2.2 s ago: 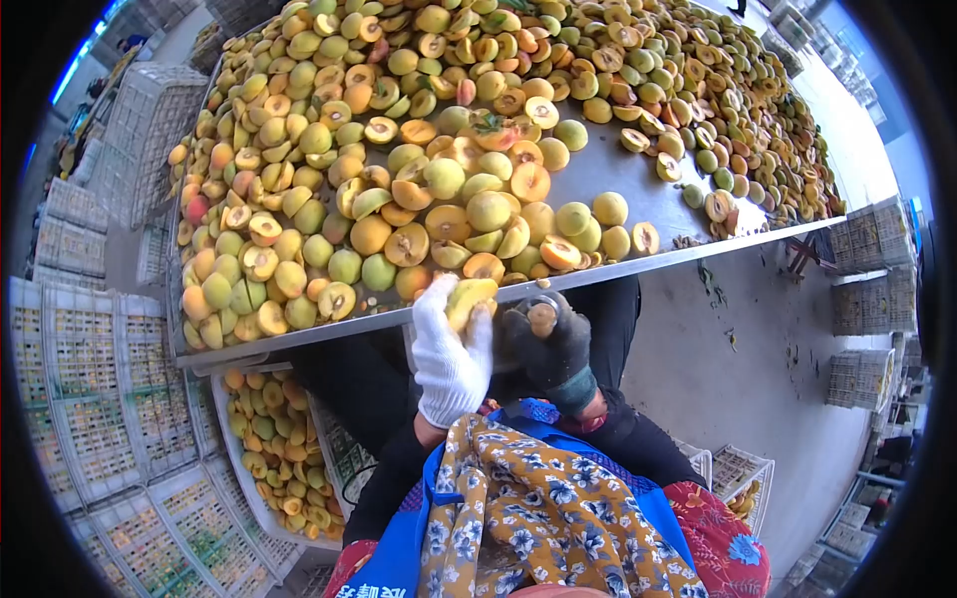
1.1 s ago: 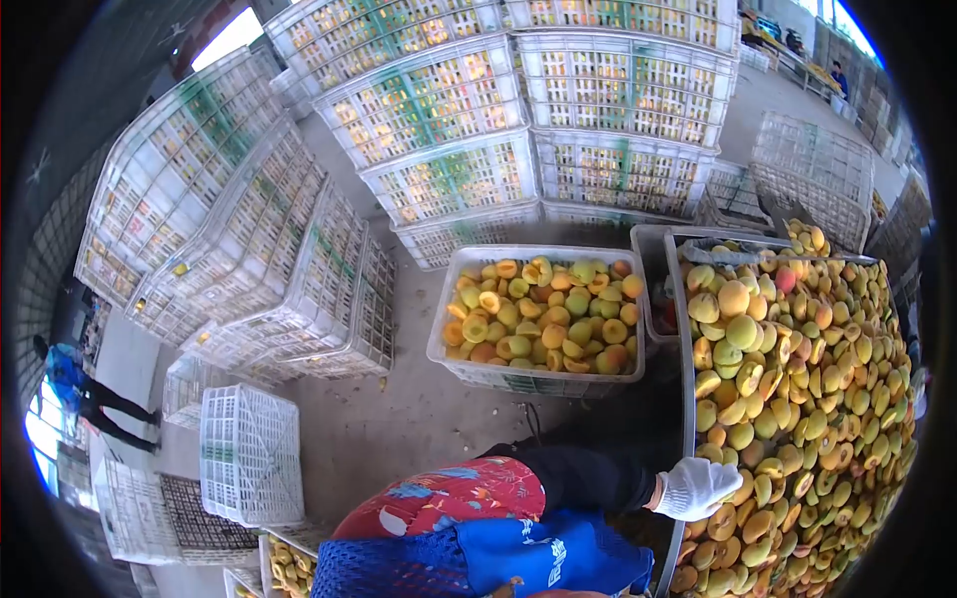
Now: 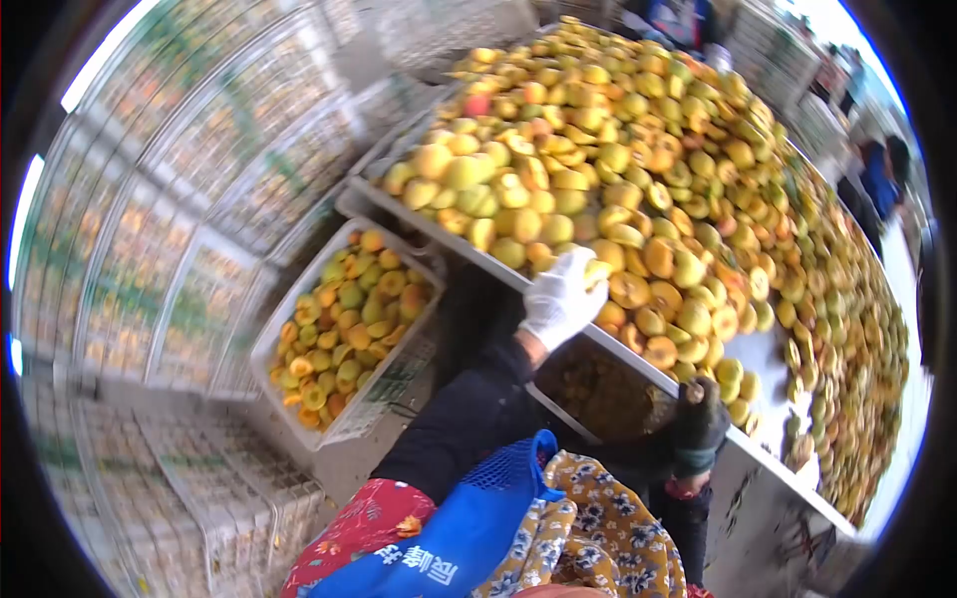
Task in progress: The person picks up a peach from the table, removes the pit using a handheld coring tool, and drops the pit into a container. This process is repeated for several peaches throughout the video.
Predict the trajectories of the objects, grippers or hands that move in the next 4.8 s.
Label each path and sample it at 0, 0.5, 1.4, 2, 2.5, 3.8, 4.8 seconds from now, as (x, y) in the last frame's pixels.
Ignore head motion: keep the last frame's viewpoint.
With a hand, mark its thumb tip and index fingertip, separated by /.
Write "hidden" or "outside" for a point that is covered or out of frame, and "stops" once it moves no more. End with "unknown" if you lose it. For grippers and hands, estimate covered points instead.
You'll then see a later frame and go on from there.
wooden-handled coring tool: (694, 393) (645, 414) (632, 382) (648, 365) (648, 380) (670, 415) (658, 423)
yellow peach half: (597, 274) (629, 357) (636, 361) (654, 346) (651, 371) (648, 369) hidden
orange-yellow peach half: (628, 290) (628, 290) (628, 290) (628, 290) (628, 290) (628, 290) (614, 254)
left hand: (604, 279)/(592, 256) (619, 325)/(632, 330) (632, 334)/(638, 336) (650, 328)/(655, 327) (649, 351)/(653, 353) (644, 329)/(662, 352) (650, 295)/(634, 274)
right hand: (689, 385)/(695, 382) (633, 431)/(652, 410) (611, 398)/(627, 383) (637, 376)/(630, 377) (657, 382)/(633, 401) (685, 408)/(657, 422) (663, 417)/(641, 429)

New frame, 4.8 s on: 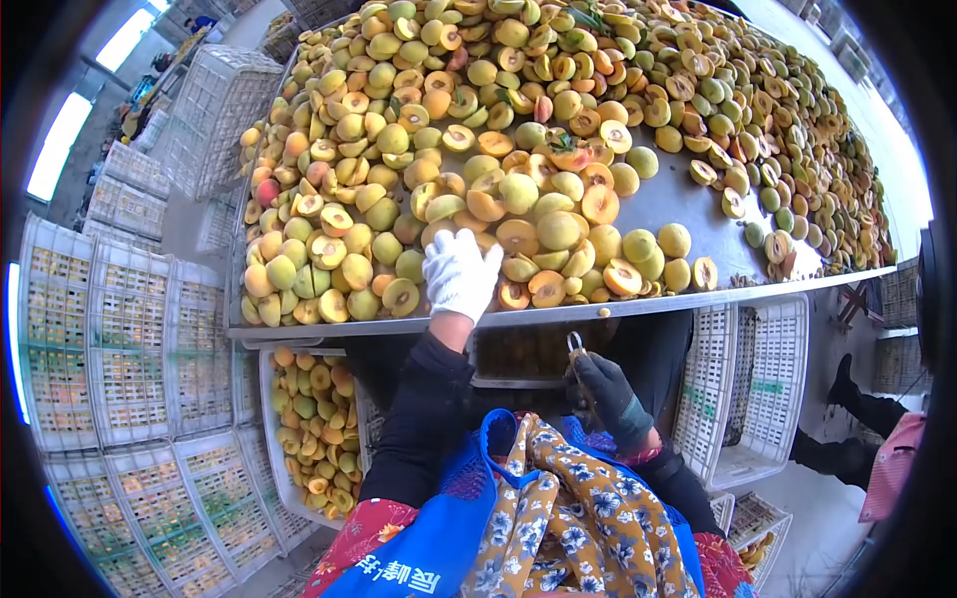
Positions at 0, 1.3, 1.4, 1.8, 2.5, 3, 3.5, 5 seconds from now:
wooden-handled coring tool: (579, 363) (537, 346) (534, 347) (527, 355) (545, 344) (534, 363) (529, 368) (584, 366)
orange-yellow peach half: (440, 235) (511, 335) (512, 336) (509, 345) (509, 339) (514, 349) (523, 347) hidden
left hand: (494, 249)/(466, 241) (484, 314)/(508, 309) (491, 319)/(506, 311) (489, 327)/(495, 321) (504, 331)/(498, 313) (493, 337)/(501, 325) (512, 340)/(514, 321) (514, 285)/(499, 243)
right hand: (578, 357)/(567, 379) (524, 364)/(546, 359) (522, 367)/(541, 361) (517, 378)/(532, 374) (516, 371)/(526, 344) (520, 381)/(543, 377) (535, 363)/(530, 399) (588, 373)/(570, 376)

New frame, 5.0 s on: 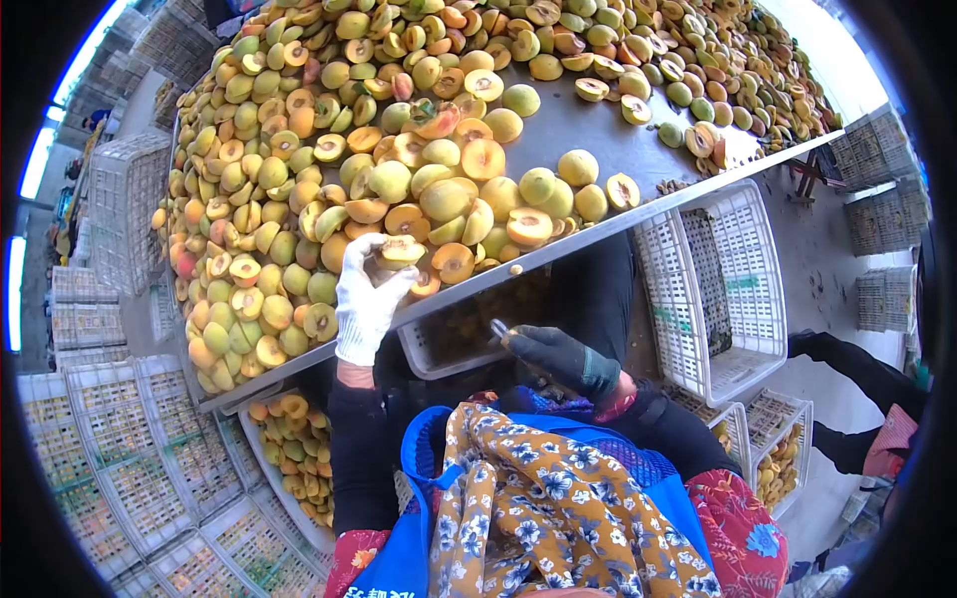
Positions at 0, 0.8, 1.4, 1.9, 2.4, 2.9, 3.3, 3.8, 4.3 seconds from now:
wooden-handled coring tool: (505, 335) (472, 336) (481, 344) (473, 351) (469, 347) (467, 346) (462, 350) (482, 321) (481, 338)
peach half with browned flesh: (399, 253) (415, 325) (404, 356) (435, 350) (443, 341) (447, 341) (448, 347) (455, 334) (458, 348)
left hand: (412, 275)/(382, 239) (434, 355)/(404, 299) (381, 358)/(418, 331) (430, 364)/(428, 331) (438, 352)/(428, 318) (431, 334)/(434, 315) (426, 331)/(443, 321) (428, 315)/(460, 315) (438, 328)/(452, 320)
right hand: (509, 341)/(497, 349) (473, 359)/(486, 347) (483, 366)/(495, 351) (474, 373)/(485, 357) (475, 374)/(471, 367) (474, 385)/(465, 371) (466, 346)/(480, 385) (494, 363)/(493, 339) (481, 361)/(482, 365)

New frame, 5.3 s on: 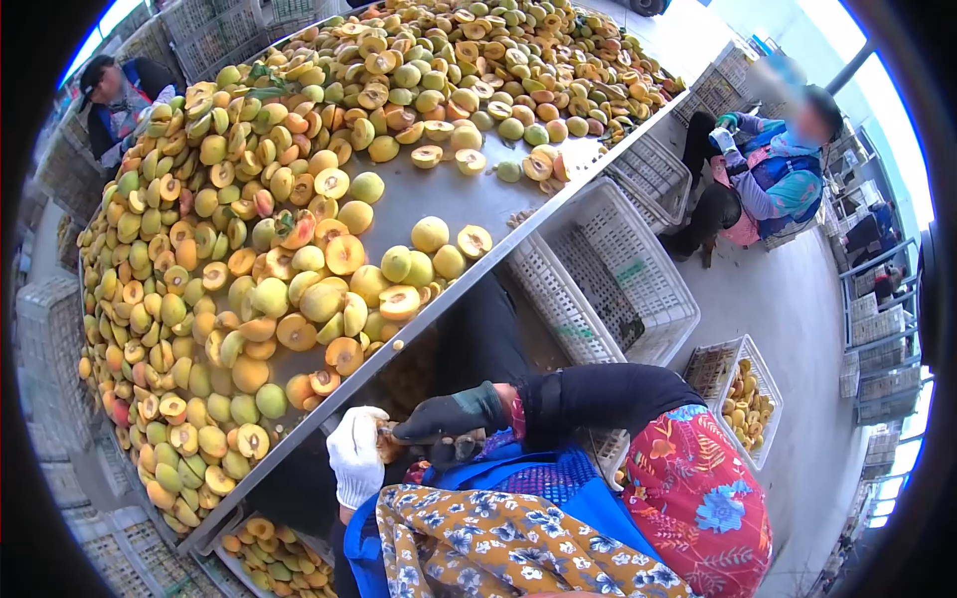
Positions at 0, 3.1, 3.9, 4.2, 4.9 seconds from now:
wooden-handled coring tool: (392, 434) (454, 500) (400, 452) (402, 434) (391, 432)
peach half with browned flesh: (386, 441) (453, 499) (369, 448) (351, 447) (362, 440)
left hand: (366, 416)/(379, 416) (451, 486)/(456, 482) (333, 442)/(352, 430) (343, 451)/(327, 429) (348, 441)/(343, 423)
right hand: (405, 445)/(403, 463) (450, 498)/(468, 513) (406, 459)/(416, 468) (402, 445)/(410, 442) (404, 444)/(407, 429)

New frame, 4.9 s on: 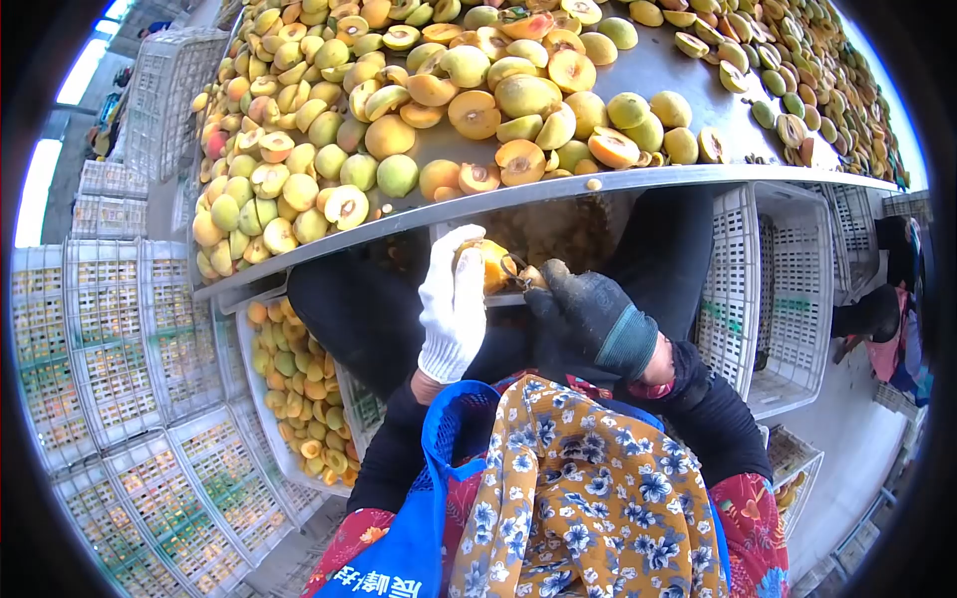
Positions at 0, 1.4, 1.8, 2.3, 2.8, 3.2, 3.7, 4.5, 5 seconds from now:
wooden-handled coring tool: (526, 277) (543, 301) (554, 304) (569, 288) (572, 304) (533, 278) (530, 269) (513, 303) (516, 303)
peach half with browned flesh: (486, 265) (524, 267) (492, 262) hidden hidden hidden hidden hidden hidden
green peach half: (396, 175) (396, 175) (396, 175) (396, 175) (403, 185) (410, 195) (420, 211) (487, 288) (503, 284)
left hand: (469, 254)/(476, 231) (521, 279)/(515, 243) (496, 270)/(483, 237) (271, 399)/(240, 398) (407, 180)/(400, 151) (418, 187)/(397, 165) (368, 202)/(414, 180) (479, 275)/(480, 253) (514, 274)/(504, 248)
right hand: (532, 300)/(547, 286) (556, 275)/(537, 324) (554, 280)/(541, 311) (563, 257)/(555, 290) (569, 283)/(555, 310) (534, 284)/(528, 305) (526, 298)/(529, 280) (512, 330)/(519, 290) (507, 319)/(507, 301)

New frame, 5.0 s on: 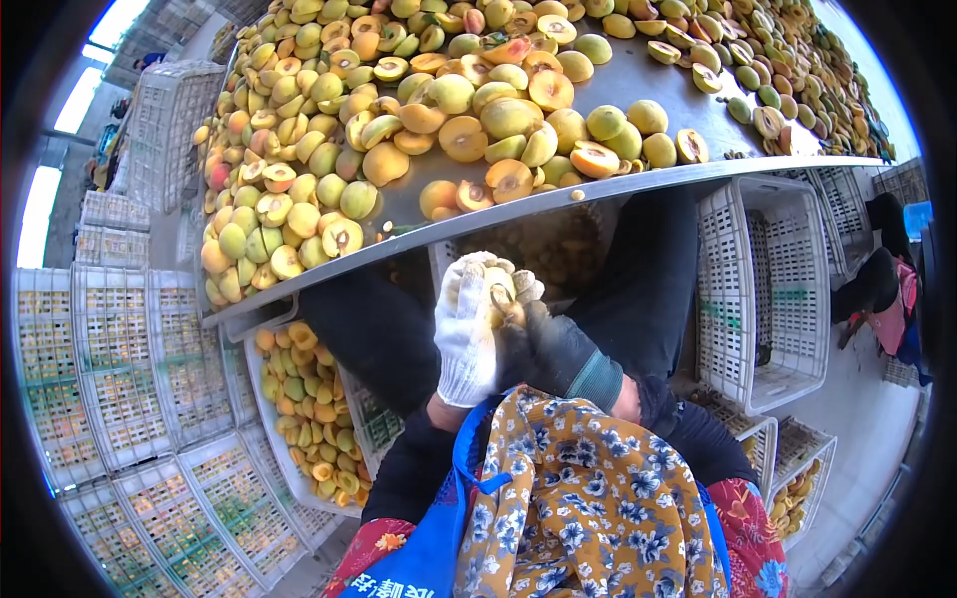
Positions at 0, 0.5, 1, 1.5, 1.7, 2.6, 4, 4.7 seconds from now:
wooden-handled coring tool: (511, 311) (517, 320) (526, 295) (548, 291) (538, 290) (565, 253) (528, 317) (572, 314)
green peach half: (498, 293) (515, 294) (525, 271) (293, 347) hidden hidden hidden hidden
orange-skinned peach half: (438, 199) (438, 199) (438, 199) (438, 199) (438, 199) (454, 256) (515, 294) hidden
left hand: (506, 281)/(495, 259) (490, 270)/(515, 271) (486, 241)/(527, 243) (302, 329)/(280, 323) (328, 267)/(300, 250) (398, 234)/(456, 214) (502, 285)/(508, 267) (296, 342)/(266, 338)
right hand: (504, 326)/(503, 310) (529, 323)/(507, 338) (546, 302)/(524, 320) (548, 265)/(526, 274) (534, 271)/(520, 276) (559, 265)/(554, 261) (523, 341)/(516, 335) (568, 282)/(557, 314)

